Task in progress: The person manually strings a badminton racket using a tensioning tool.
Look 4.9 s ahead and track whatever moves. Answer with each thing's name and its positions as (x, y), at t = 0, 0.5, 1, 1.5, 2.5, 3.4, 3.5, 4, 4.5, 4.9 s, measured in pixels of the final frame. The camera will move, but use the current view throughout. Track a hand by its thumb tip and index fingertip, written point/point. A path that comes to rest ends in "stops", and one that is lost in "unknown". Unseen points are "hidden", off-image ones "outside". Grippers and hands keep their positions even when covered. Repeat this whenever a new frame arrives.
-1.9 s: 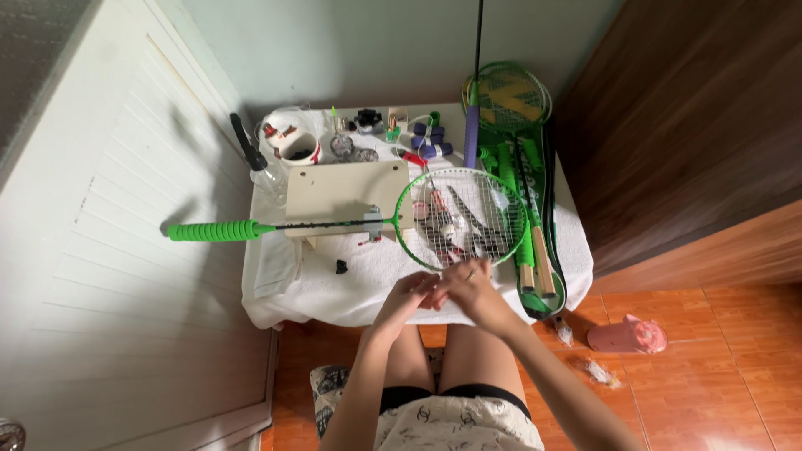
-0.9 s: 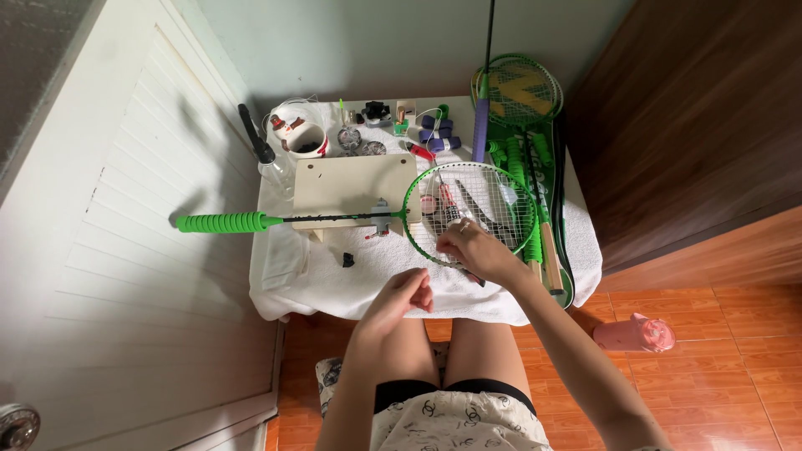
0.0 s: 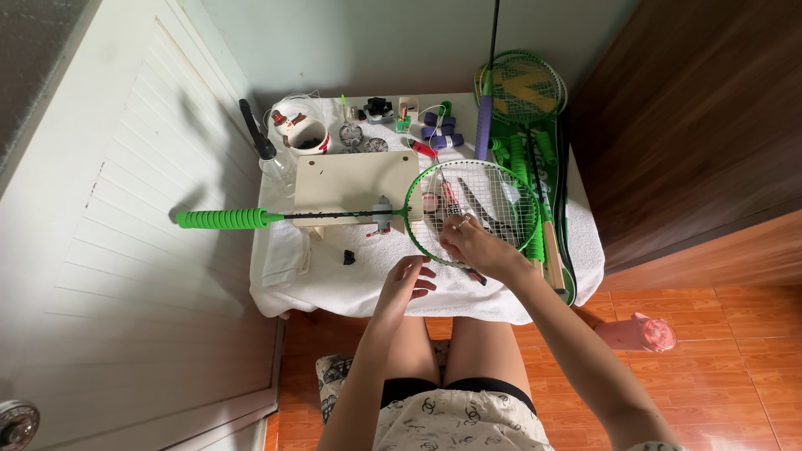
thin white racket string: (434, 256) (431, 255) (425, 260) (425, 273) (418, 270) (431, 297) (426, 336) (423, 282) (424, 304) (417, 351)
left hand: (419, 260)/(429, 262) (420, 252)/(427, 256) (420, 254)/(428, 260) (421, 255)/(427, 261) (412, 261)/(422, 261) (418, 256)/(422, 261) (418, 254)/(424, 260) (397, 201)/(384, 194) (411, 183)/(403, 199) (409, 183)/(403, 201)
right hand: (446, 248)/(451, 235) (439, 253)/(444, 243) (432, 267)/(430, 257) (429, 301)/(428, 298) (445, 279)/(424, 275) (430, 319)/(417, 318) (420, 385)/(411, 389) (425, 277)/(418, 271) (418, 300)/(419, 303) (439, 333)/(428, 323)

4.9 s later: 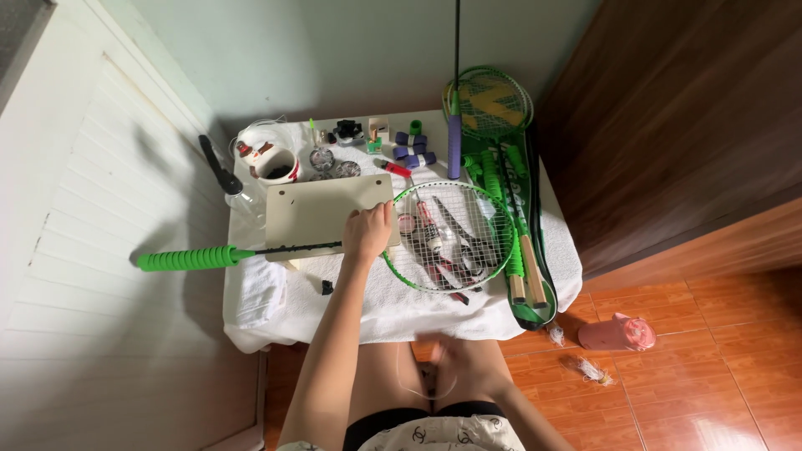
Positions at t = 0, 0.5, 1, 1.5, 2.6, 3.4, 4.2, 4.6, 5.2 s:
thin white racket string: (407, 376) (417, 341) (455, 385) (427, 356) (408, 291) stops
left hand: (389, 203)/(384, 221) (391, 203)/(386, 221) (389, 201)/(380, 202) (409, 308)/(422, 308) (404, 289)/(411, 306) (408, 287)/(419, 305) stops
right hand: (428, 356)/(417, 345) (414, 293)/(407, 299) (447, 318)/(437, 308) (435, 218)/(432, 202) (411, 184)/(409, 183) (425, 230)/(419, 239) (431, 212)/(412, 217) (429, 200)/(415, 210) (437, 226)/(421, 229)

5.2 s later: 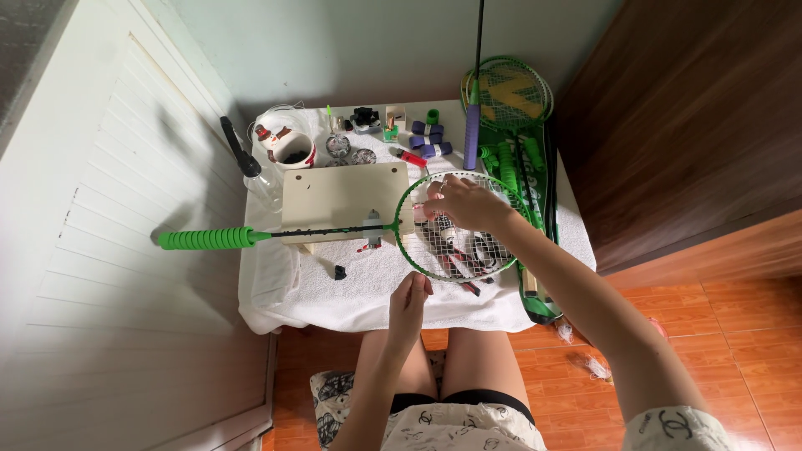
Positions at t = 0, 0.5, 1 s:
right hand: (446, 215)/(431, 218) (443, 228)/(430, 226) (450, 238)/(433, 237)

